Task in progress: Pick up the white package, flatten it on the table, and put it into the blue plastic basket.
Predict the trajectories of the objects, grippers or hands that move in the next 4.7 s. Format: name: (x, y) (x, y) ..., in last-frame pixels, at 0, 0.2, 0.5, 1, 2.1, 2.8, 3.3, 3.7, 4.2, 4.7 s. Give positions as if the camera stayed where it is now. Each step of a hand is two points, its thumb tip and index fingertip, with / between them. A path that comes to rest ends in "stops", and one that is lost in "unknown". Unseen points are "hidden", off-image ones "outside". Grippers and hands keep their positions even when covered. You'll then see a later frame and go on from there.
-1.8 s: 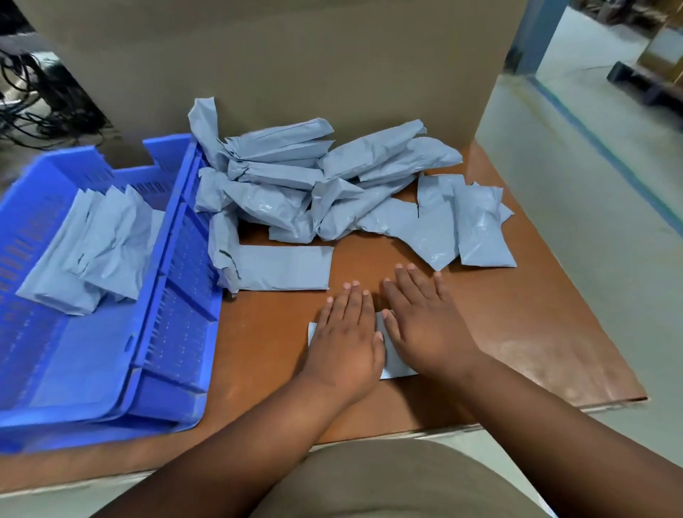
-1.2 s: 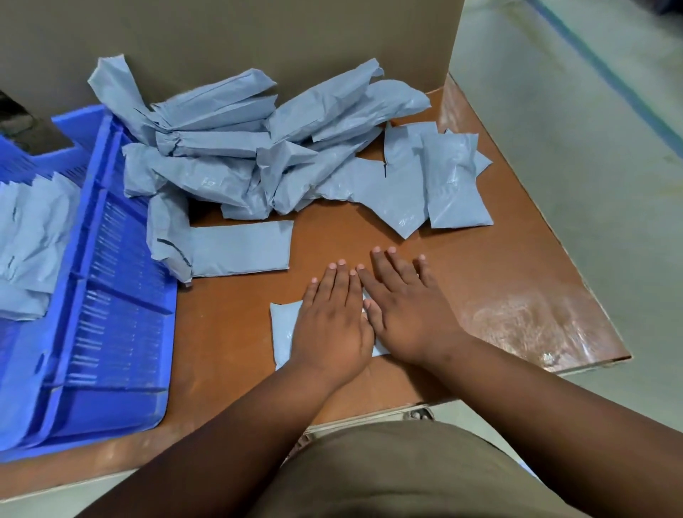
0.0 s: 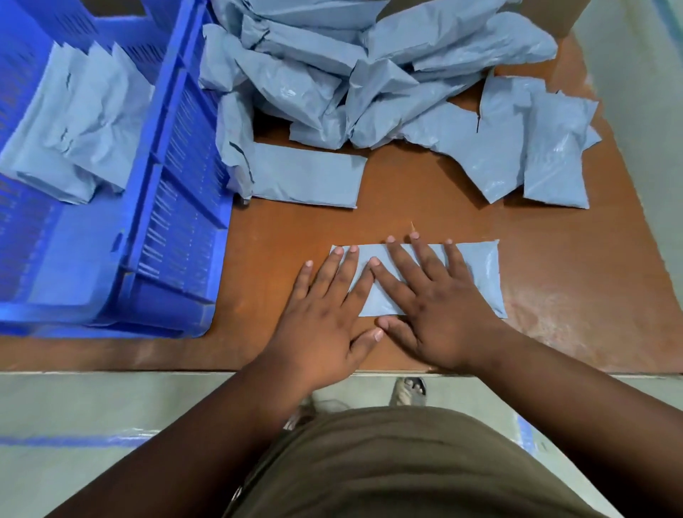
white plastic mailer package: (416, 280) (416, 282) (420, 281) (417, 276) (406, 278) (405, 277) (403, 282) (328, 209) (38, 24) (106, 94)
left hand: (375, 324)/(366, 266) (376, 325)/(366, 265) (382, 324)/(372, 262) (430, 323)/(432, 258) (339, 268)/(330, 229) (363, 265)/(342, 224) (403, 281)/(380, 254) (321, 175)/(308, 169) (19, 46)/outside (100, 120)/(97, 114)
right hand: (384, 314)/(382, 259) (384, 315)/(383, 260) (389, 315)/(387, 257) (436, 315)/(439, 256) (465, 257)/(464, 220) (458, 262)/(450, 227) (434, 256)/(414, 239) (359, 168)/(332, 145) (122, 67)/(139, 74) (110, 102)/(137, 109)

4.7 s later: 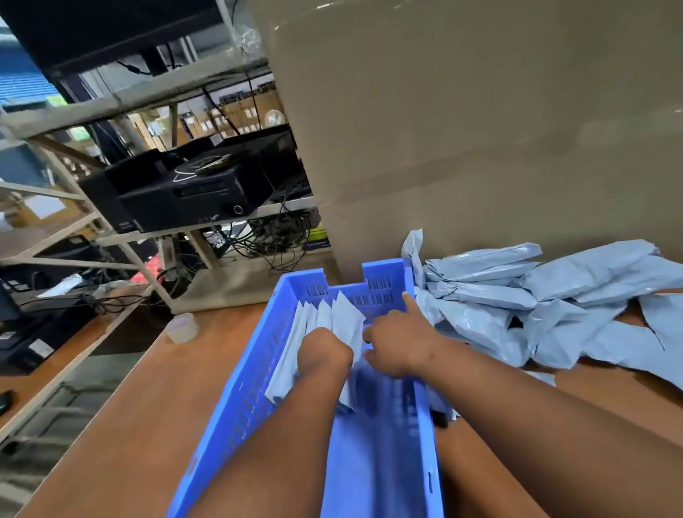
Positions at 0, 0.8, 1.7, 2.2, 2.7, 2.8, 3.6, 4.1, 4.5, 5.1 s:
white plastic mailer package: (347, 336) (373, 360) stops
white mailer package with seam: outside outside outside (663, 393) outside (579, 517) outside outside outside outside
left hand: (337, 354)/(332, 349) (388, 312)/(379, 314) outside outside outside/(607, 484) (605, 514)/(584, 469) (680, 508)/(614, 454) (677, 506)/(617, 449) outside/(557, 459) outside/(545, 459)
right hand: (366, 347)/(373, 348) (433, 318)/(421, 311) outside outside outside/(674, 501) outside/(669, 507) outside/(668, 455) outside/(664, 446) outside/(617, 476) outside/(590, 468)

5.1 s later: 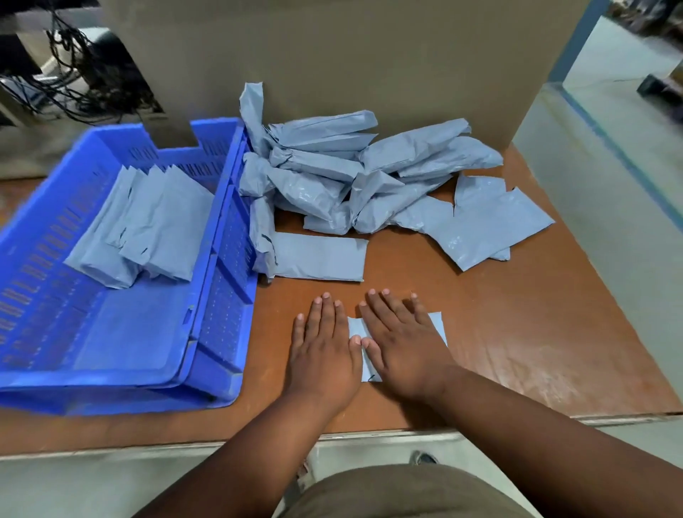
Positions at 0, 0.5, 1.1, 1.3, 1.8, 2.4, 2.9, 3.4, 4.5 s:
white mailer package with seam: (386, 347) (389, 347) (389, 346) (388, 347) (390, 346) (386, 350) (389, 350) (381, 349) (353, 328)
left hand: (353, 334)/(336, 300) (348, 386)/(350, 340) (365, 384)/(363, 337) (402, 379)/(397, 329) (405, 372)/(400, 330) (359, 354)/(348, 315) (389, 346)/(382, 305) (349, 348)/(330, 310) (346, 311)/(338, 300)
right hand: (366, 336)/(365, 303) (376, 395)/(367, 343) (386, 383)/(380, 334) (414, 375)/(413, 325) (419, 371)/(414, 331) (404, 346)/(402, 305) (397, 334)/(390, 297) (414, 341)/(410, 303) (381, 308)/(362, 275)

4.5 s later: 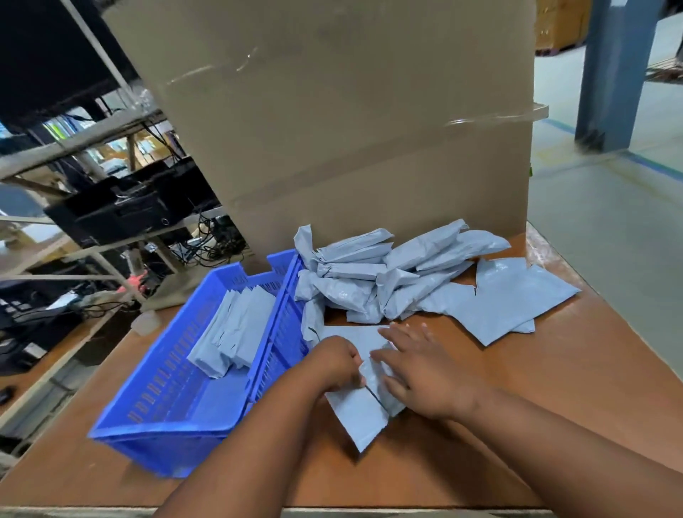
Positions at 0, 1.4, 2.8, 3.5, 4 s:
white mailer package with seam: (368, 397) (259, 323) stops
wide white mailer package: (514, 303) (514, 303) (514, 303) (489, 334) (430, 424)
flat white mailer package: (501, 273) (501, 273) (501, 273) (548, 338) (479, 342)
left hand: (364, 384)/(355, 373) (250, 318)/(251, 313) (453, 312)/(442, 306) (468, 355)/(469, 343) (383, 422)/(377, 397)
right hand: (387, 377)/(374, 352) (255, 327)/(268, 316) (484, 317)/(482, 305) (499, 352)/(497, 338) (435, 368)/(446, 360)

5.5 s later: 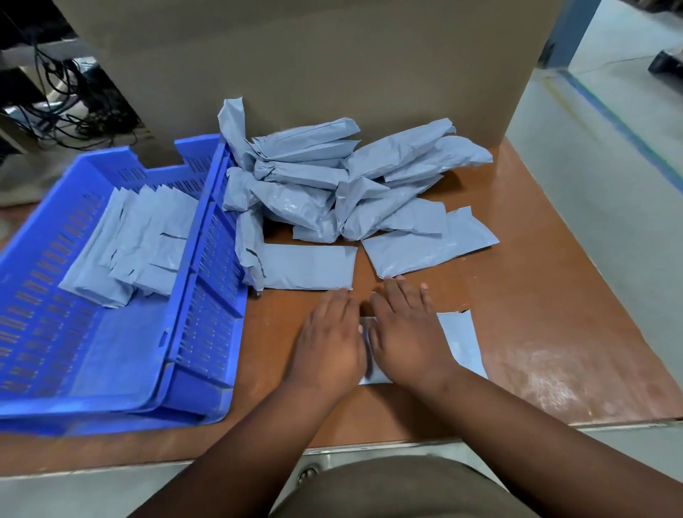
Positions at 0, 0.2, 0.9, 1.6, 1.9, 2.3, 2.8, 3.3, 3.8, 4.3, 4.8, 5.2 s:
wide white mailer package: (411, 348) (410, 348) (398, 349) (401, 351) (401, 349) (402, 351) (413, 351) (413, 353) (399, 352) (407, 351) (405, 351) (398, 343)
left hand: (357, 326)/(355, 301) (361, 334)/(355, 301) (388, 326)/(380, 291) (410, 334)/(403, 300) (411, 347)/(404, 308) (403, 379)/(406, 333) (370, 375)/(368, 327) (362, 374)/(356, 328) (367, 350)/(360, 309) (390, 344)/(385, 304) (382, 351)/(369, 303) (378, 336)/(364, 321)
right hand: (373, 322)/(376, 304) (367, 327)/(369, 299) (404, 322)/(406, 292) (418, 333)/(422, 300) (420, 344)/(418, 305) (428, 374)/(423, 329) (387, 380)/(382, 328) (378, 369)/(374, 330) (407, 354)/(410, 311) (402, 340)/(401, 299) (435, 340)/(434, 301) (437, 326)/(428, 305)

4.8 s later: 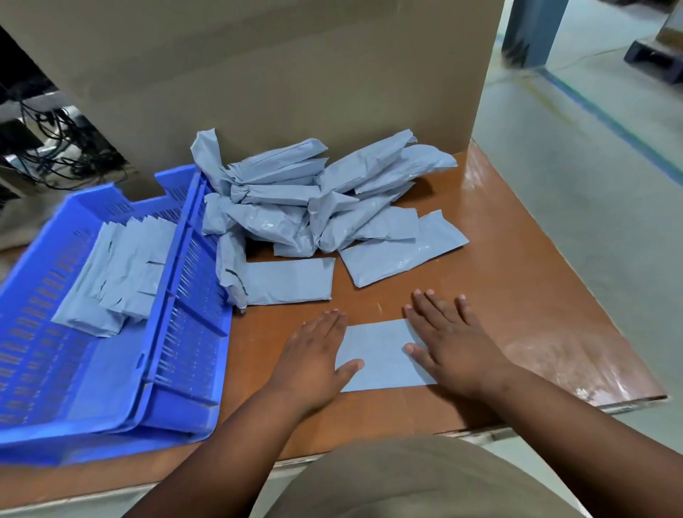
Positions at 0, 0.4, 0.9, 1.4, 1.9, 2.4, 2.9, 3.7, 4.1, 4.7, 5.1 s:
wide white mailer package: (382, 355) (372, 347) (284, 270) (92, 225) (138, 246) (152, 256) (150, 268) stops
puffy white mailer package: (356, 220) (356, 220) (356, 220) (356, 220) (356, 220) (356, 220) (356, 220) (356, 220) (362, 210) (382, 325) (380, 349)
left hand: (360, 356)/(346, 311) (355, 342)/(341, 328) (270, 275)/(245, 271) (101, 231)/(65, 234) (135, 251)/(142, 244) (153, 269)/(157, 265) (159, 215)/(145, 213) (345, 245)/(337, 233) (335, 216)/(332, 222) (356, 319)/(353, 323) (320, 378)/(337, 350)
right hand: (409, 341)/(409, 303) (408, 327)/(400, 308) (329, 276)/(312, 270) (132, 236)/(124, 233) (130, 249)/(143, 249) (137, 265)/(147, 269) (169, 243)/(163, 245) (392, 276)/(391, 272) (395, 265)/(388, 240) (395, 316)/(389, 280) (377, 377)/(376, 351)

